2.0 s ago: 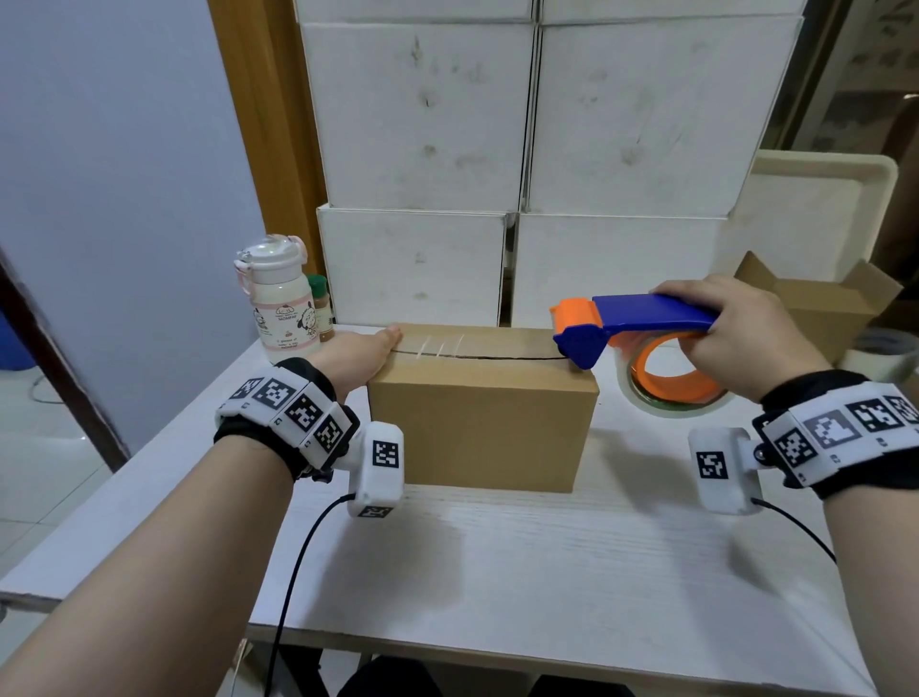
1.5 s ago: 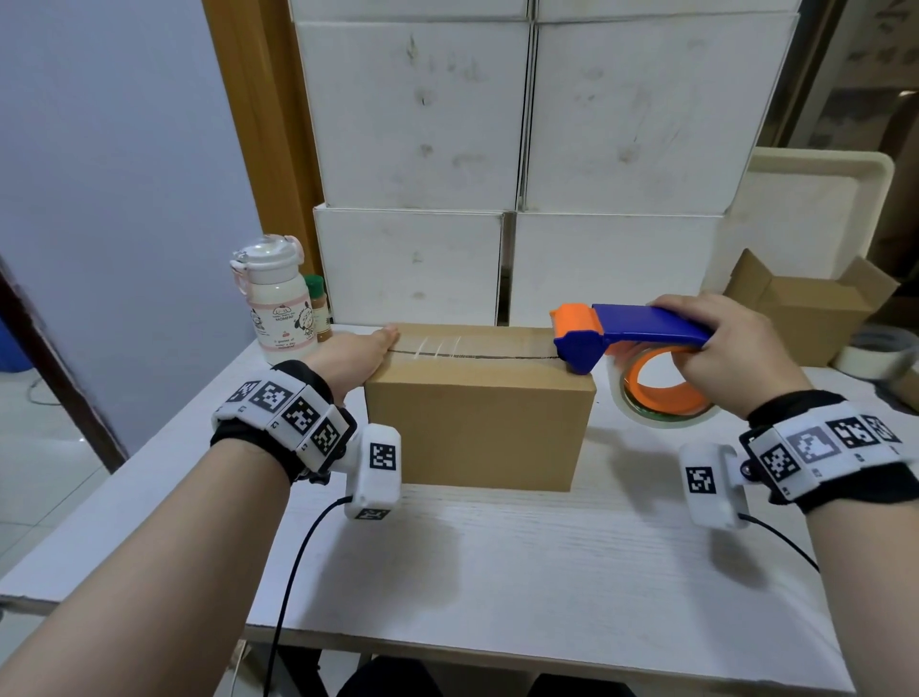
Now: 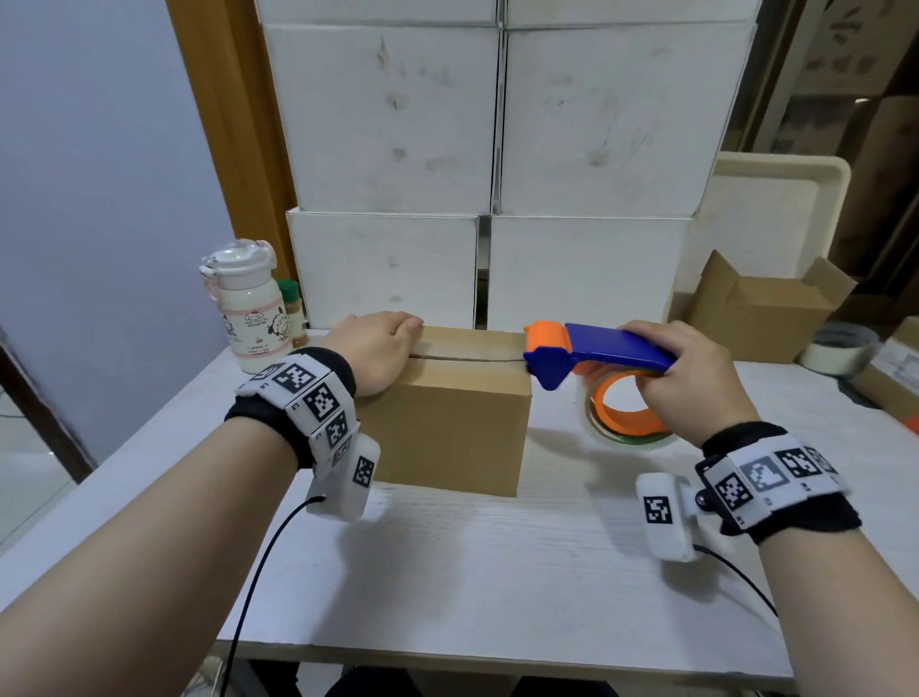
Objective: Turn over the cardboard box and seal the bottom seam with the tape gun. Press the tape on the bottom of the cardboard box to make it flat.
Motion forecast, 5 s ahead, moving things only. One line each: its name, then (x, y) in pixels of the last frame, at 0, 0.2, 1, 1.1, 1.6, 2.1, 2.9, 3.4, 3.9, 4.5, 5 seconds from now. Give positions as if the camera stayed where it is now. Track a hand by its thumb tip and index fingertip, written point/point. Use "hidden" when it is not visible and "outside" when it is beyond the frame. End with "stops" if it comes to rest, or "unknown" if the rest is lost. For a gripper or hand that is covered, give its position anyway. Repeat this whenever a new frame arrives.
closed brown cardboard box: (435, 411) (436, 412) (434, 410) (433, 410) (392, 403) (389, 401) (373, 398) stops
blue and orange tape gun: (606, 371) (613, 372) (621, 382) (618, 384) (573, 385) (573, 385) (544, 387) (554, 390) (555, 392) (529, 391) (567, 397)
left hand: (415, 317)/(418, 318) (414, 316)/(419, 318) (414, 319)/(421, 317) (417, 320)/(421, 318) (385, 317)/(388, 316) (481, 326)/(491, 324) (460, 328)/(476, 325) (461, 330)/(477, 325) (466, 328)/(477, 329) (480, 326)/(480, 330) (473, 321)/(476, 328)
right hand: (651, 373)/(616, 328) (658, 373)/(623, 332) (663, 389)/(626, 347) (656, 392)/(624, 348) (593, 396)/(578, 346) (592, 398)/(577, 349) (559, 410)/(541, 373) (570, 415)/(543, 357) (555, 398)/(528, 344) (541, 380)/(514, 354) (595, 383)/(578, 357)

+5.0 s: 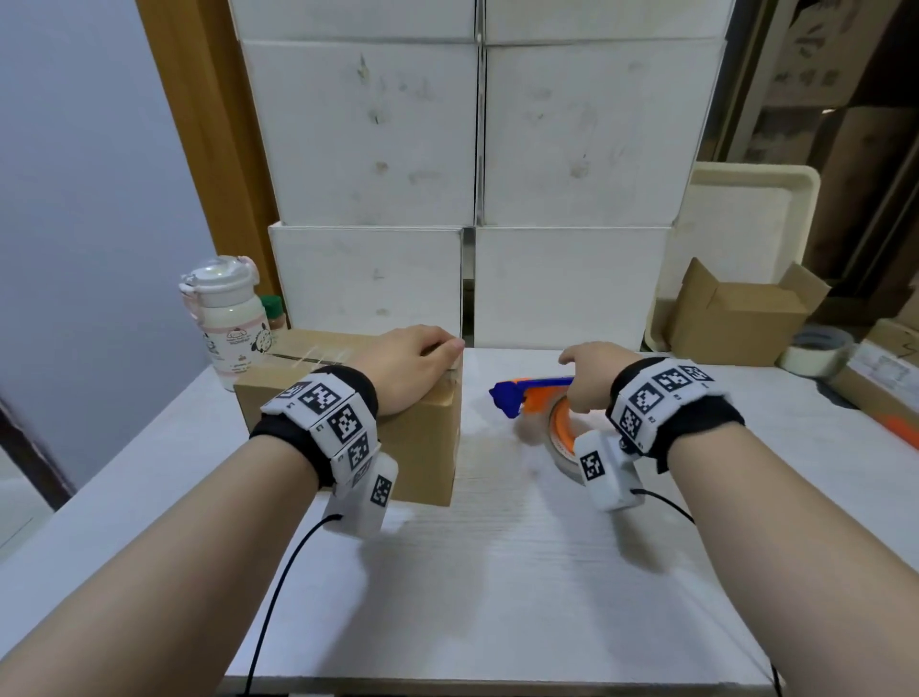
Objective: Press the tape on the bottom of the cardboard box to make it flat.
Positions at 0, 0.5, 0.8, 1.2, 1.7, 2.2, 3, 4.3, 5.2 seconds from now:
closed brown cardboard box: (356, 415) (358, 415) (369, 420) (413, 425) stops
blue and orange tape gun: (554, 408) (577, 413) (599, 407) stops
left hand: (459, 335)/(462, 341) (451, 331)/(459, 348) (466, 331)/(461, 369) (388, 289)/(409, 263) (353, 347)/(325, 341) (358, 340)/(322, 338) (400, 354)/(325, 340) (362, 346)/(316, 355) (361, 345)/(311, 354)
right hand: (582, 393)/(565, 367) (591, 409)/(603, 401) (565, 352)/(560, 344) (486, 319)/(512, 322) (441, 333)/(491, 329) (461, 335)/(491, 332) (470, 342)/(491, 338) (469, 343)/(487, 343) (498, 356)/(505, 387)

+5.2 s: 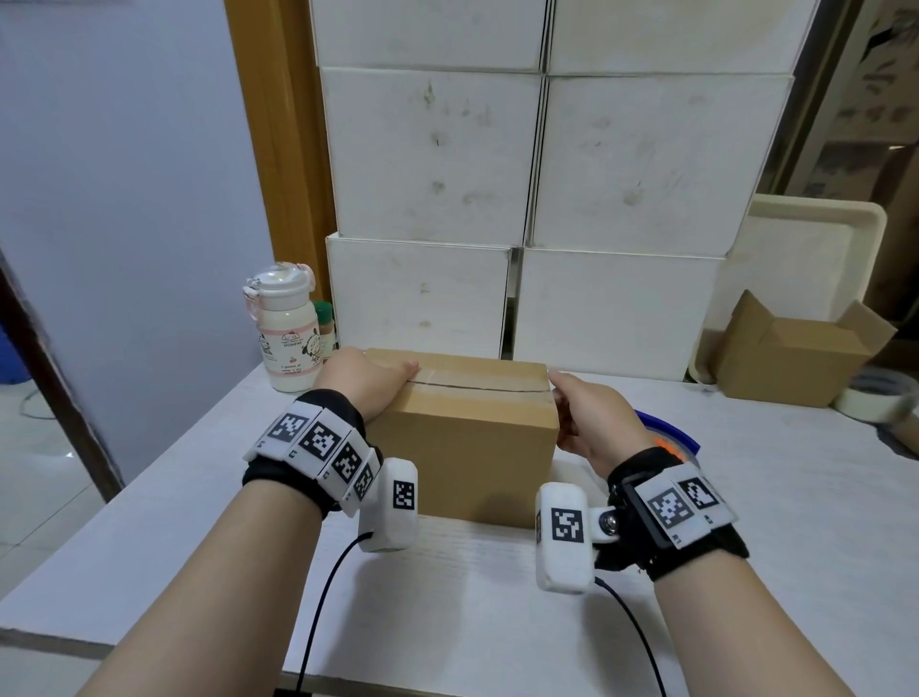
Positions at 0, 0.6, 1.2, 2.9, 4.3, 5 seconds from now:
left hand: (412, 356)/(362, 362) (413, 356)/(361, 361) (415, 357)/(369, 369) (414, 339)/(370, 366) (426, 350)/(373, 370) (396, 344)/(362, 373)
right hand: (546, 377)/(553, 408) (538, 372)/(538, 404) (542, 379)/(514, 384) (531, 345)/(547, 377) (503, 363)/(544, 376) (524, 351)/(548, 377)

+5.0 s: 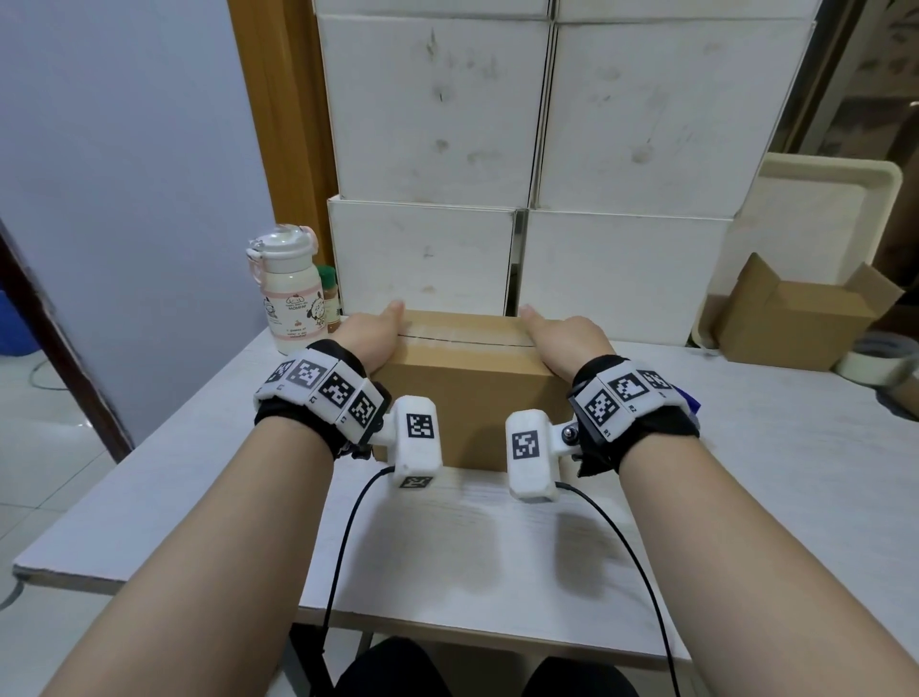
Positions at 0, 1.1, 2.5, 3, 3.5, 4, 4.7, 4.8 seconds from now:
left hand: (401, 305)/(367, 335) (395, 309)/(383, 333) (395, 318)/(383, 293) (473, 318)/(411, 298) (433, 317)/(409, 297) (403, 292)/(401, 318) (391, 317)/(379, 302) (391, 322)/(388, 305)
right hand: (529, 311)/(553, 337) (577, 340)/(569, 337) (510, 306)/(554, 335) (476, 320)/(549, 306) (526, 325)/(570, 304) (562, 331)/(549, 348) (549, 316)/(554, 325) (567, 324)/(566, 313)

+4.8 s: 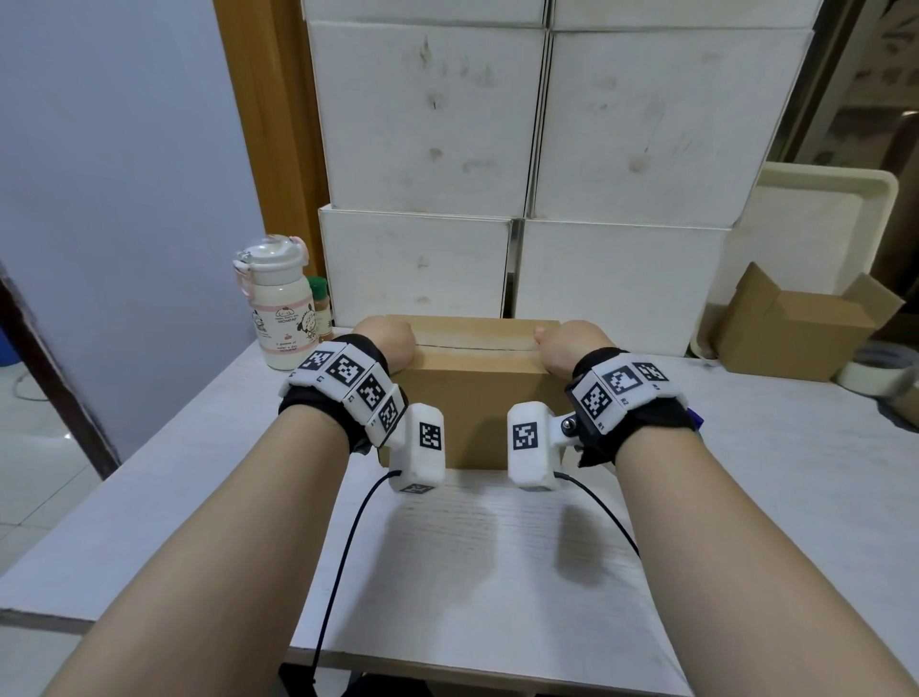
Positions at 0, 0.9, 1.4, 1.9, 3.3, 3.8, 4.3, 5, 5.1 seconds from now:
closed brown cardboard box: (471, 392) (473, 394) (472, 393) (473, 392) (471, 394) (472, 394) (470, 371) (482, 384) (486, 394)
left hand: (384, 337)/(381, 319) (447, 338)/(395, 354) (405, 327)/(391, 353) (385, 322)/(365, 346) unknown
right hand: (566, 338)/(565, 326) (520, 347)/(546, 364) (555, 346)/(553, 353) (586, 343)/(577, 352) (568, 338)/(568, 339) (549, 331)/(560, 354) (585, 278)/(568, 323) (553, 309)/(584, 338) (554, 349)/(585, 343)

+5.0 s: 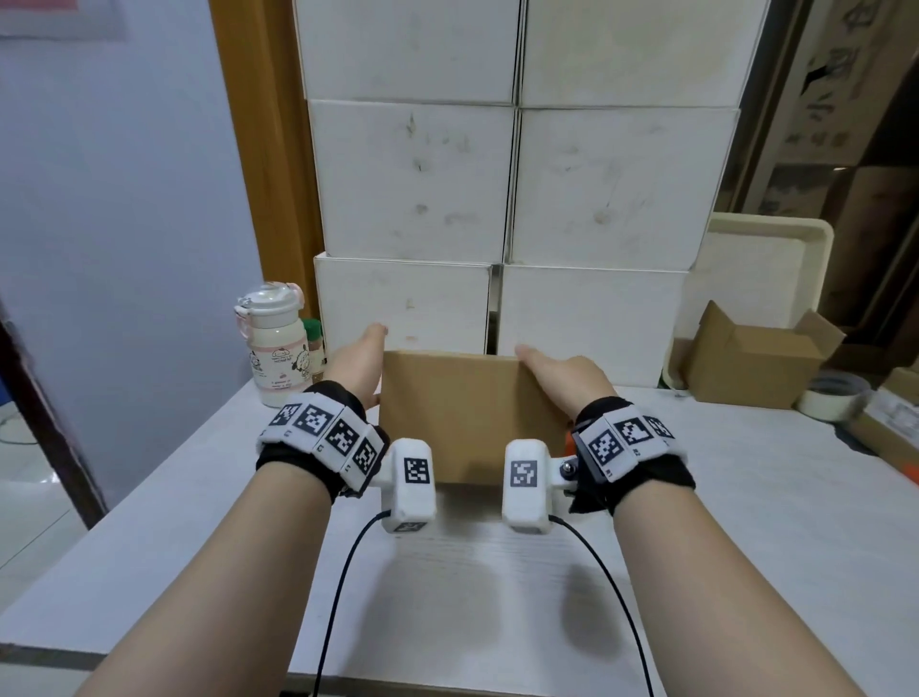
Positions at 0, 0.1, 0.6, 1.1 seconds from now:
left hand: (387, 338)/(384, 357) (387, 376)/(393, 376) (462, 354)/(412, 378) (439, 371)/(387, 382)
right hand: (526, 347)/(557, 373) (528, 383)/(558, 377) (466, 360)/(538, 371) (517, 375)/(545, 386)

